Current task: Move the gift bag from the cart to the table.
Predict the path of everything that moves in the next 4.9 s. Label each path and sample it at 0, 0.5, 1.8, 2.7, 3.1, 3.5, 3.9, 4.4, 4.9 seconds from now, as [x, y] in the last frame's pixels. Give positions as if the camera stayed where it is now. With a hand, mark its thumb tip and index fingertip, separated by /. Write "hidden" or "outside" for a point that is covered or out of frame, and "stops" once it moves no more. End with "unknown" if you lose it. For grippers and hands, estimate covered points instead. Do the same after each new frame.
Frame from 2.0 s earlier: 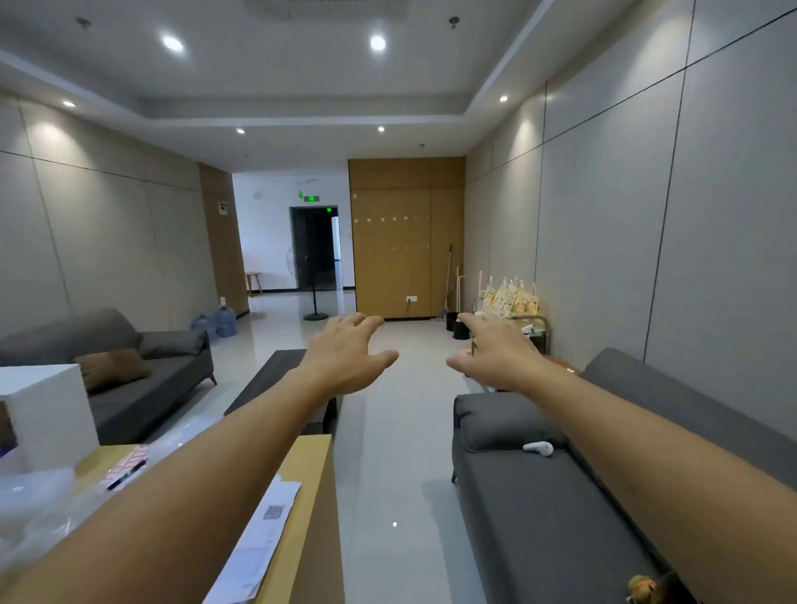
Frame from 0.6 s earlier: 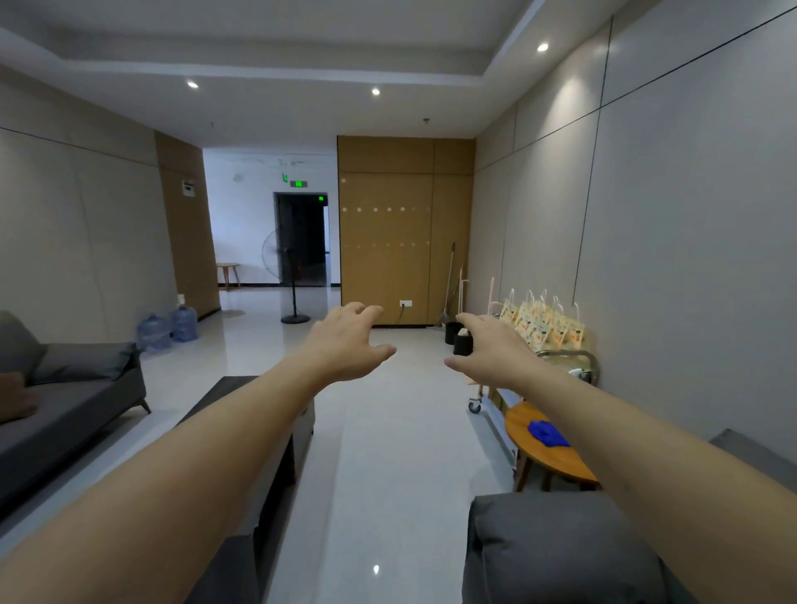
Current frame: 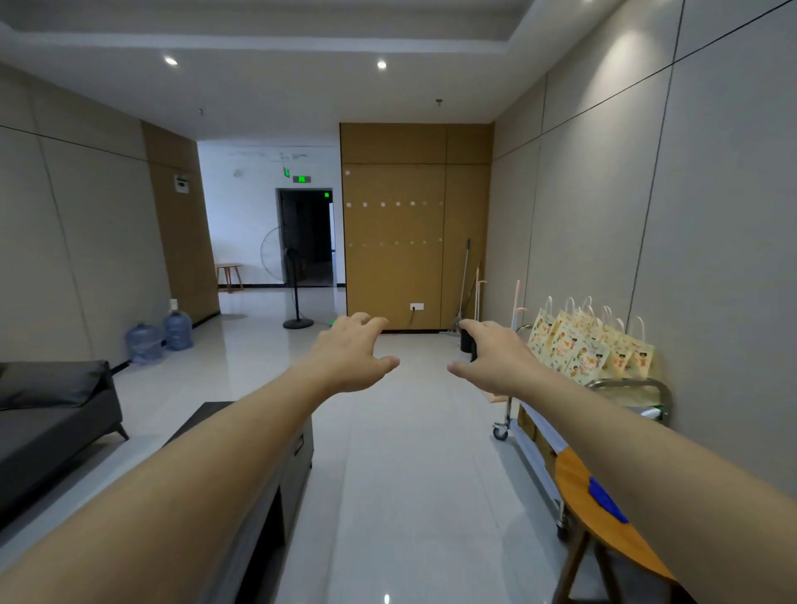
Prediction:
yellow cartoon gift bag: [540, 334] [540, 334] [540, 334] [540, 334] [540, 334] [540, 334] [540, 332] [518, 325] [485, 331]
left hand: [397, 355]/[386, 320] [406, 302]/[398, 283] [426, 269]/[424, 261] [501, 305]/[510, 302] [520, 309]/[529, 307] [527, 311]/[536, 307] [530, 311]/[540, 308] [525, 300]/[529, 299] [496, 307]/[498, 306]
right hand: [443, 363]/[458, 327] [434, 309]/[444, 288] [441, 276]/[446, 270] [506, 312]/[521, 312] [529, 311]/[545, 311] [538, 301]/[552, 299] [536, 298]/[536, 302] [531, 283]/[524, 285] [494, 287]/[484, 288]

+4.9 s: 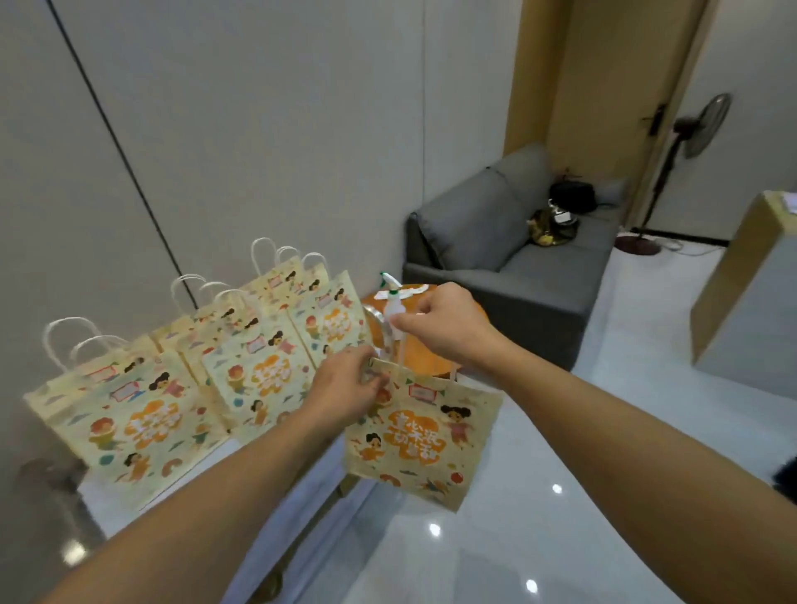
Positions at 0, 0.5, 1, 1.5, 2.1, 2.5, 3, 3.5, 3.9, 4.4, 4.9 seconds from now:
yellow cartoon gift bag: [418, 435] outside outside outside outside hidden hidden hidden hidden hidden hidden
left hand: [386, 369]/[382, 362] outside/[794, 356] outside outside unknown
right hand: [394, 316]/[428, 332] outside outside outside unknown

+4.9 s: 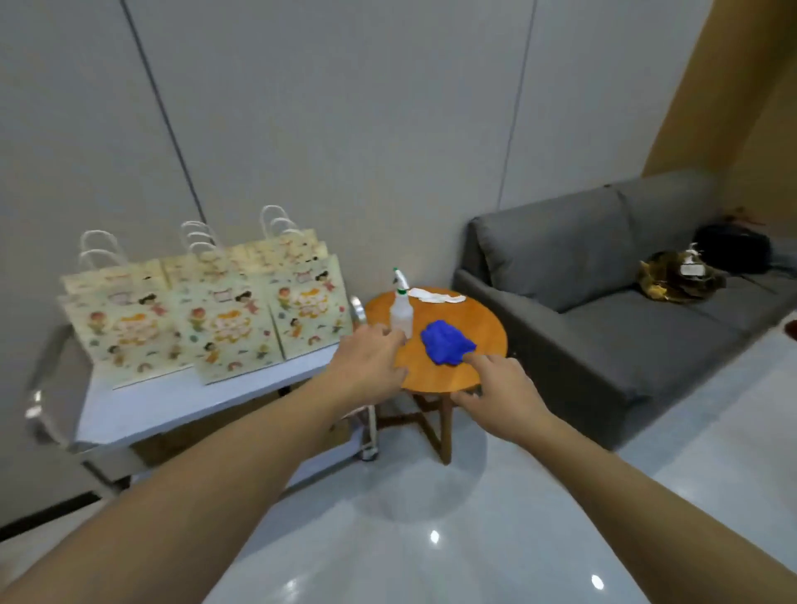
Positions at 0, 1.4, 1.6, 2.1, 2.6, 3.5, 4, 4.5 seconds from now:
yellow cartoon gift bag: [229, 329] [199, 284] [187, 283] [166, 290] [334, 415] hidden hidden hidden
left hand: [408, 365]/[403, 340] [217, 248]/[226, 250] [210, 250]/[224, 251] [224, 216]/[240, 223] [461, 322]/[473, 332] unknown
right hand: [450, 389]/[461, 354] [241, 285]/[257, 269] [241, 287]/[256, 273] [262, 283]/[269, 261] [438, 363]/[451, 366] unknown

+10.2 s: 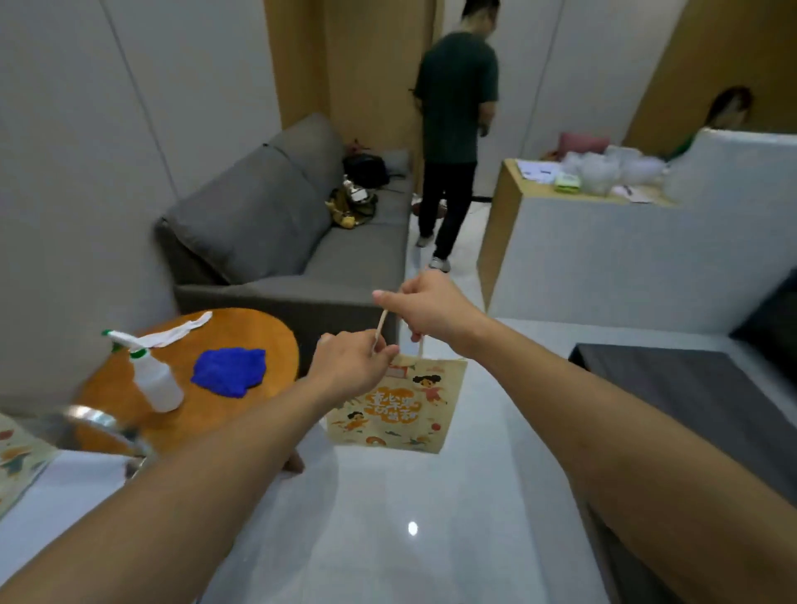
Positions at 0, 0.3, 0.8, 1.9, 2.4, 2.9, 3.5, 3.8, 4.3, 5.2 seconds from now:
yellow cartoon gift bag: [396, 403] [573, 433] outside outside outside outside outside outside hidden hidden
left hand: [400, 340]/[385, 353] [607, 367]/[583, 379] outside outside outside outside outside outside [559, 378]/[540, 366] [136, 520]/[84, 535]
right hand: [373, 290]/[407, 313] [607, 307]/[654, 339] outside outside outside outside outside outside [611, 387]/[602, 373] [204, 460]/[181, 444]

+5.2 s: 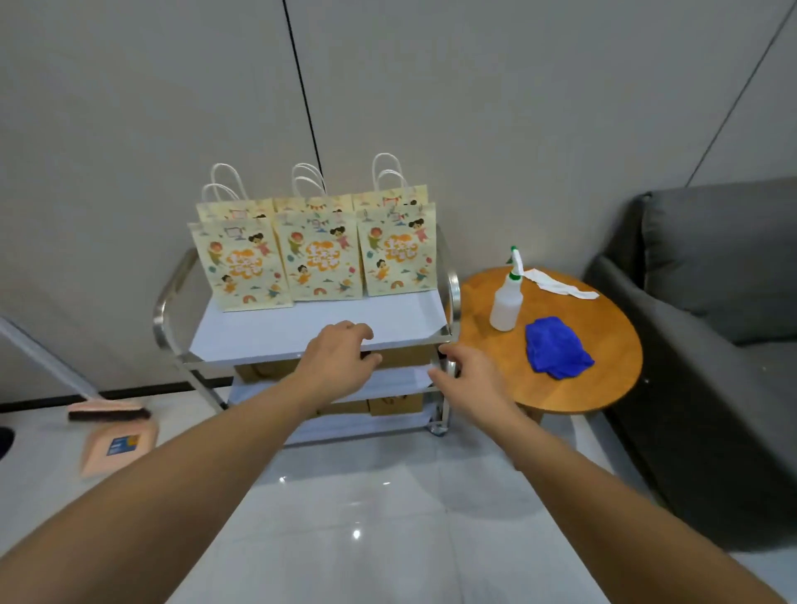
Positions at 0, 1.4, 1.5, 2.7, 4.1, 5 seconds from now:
yellow cartoon gift bag: [398, 249] [398, 249] [398, 249] [548, 490] hidden hidden
left hand: [381, 351]/[370, 330] [367, 199]/[359, 193] [371, 193]/[363, 185] [537, 411]/[544, 400] unknown
right hand: [430, 367]/[439, 346] [377, 167]/[383, 156] [379, 159]/[383, 148] [566, 331]/[557, 374] unknown

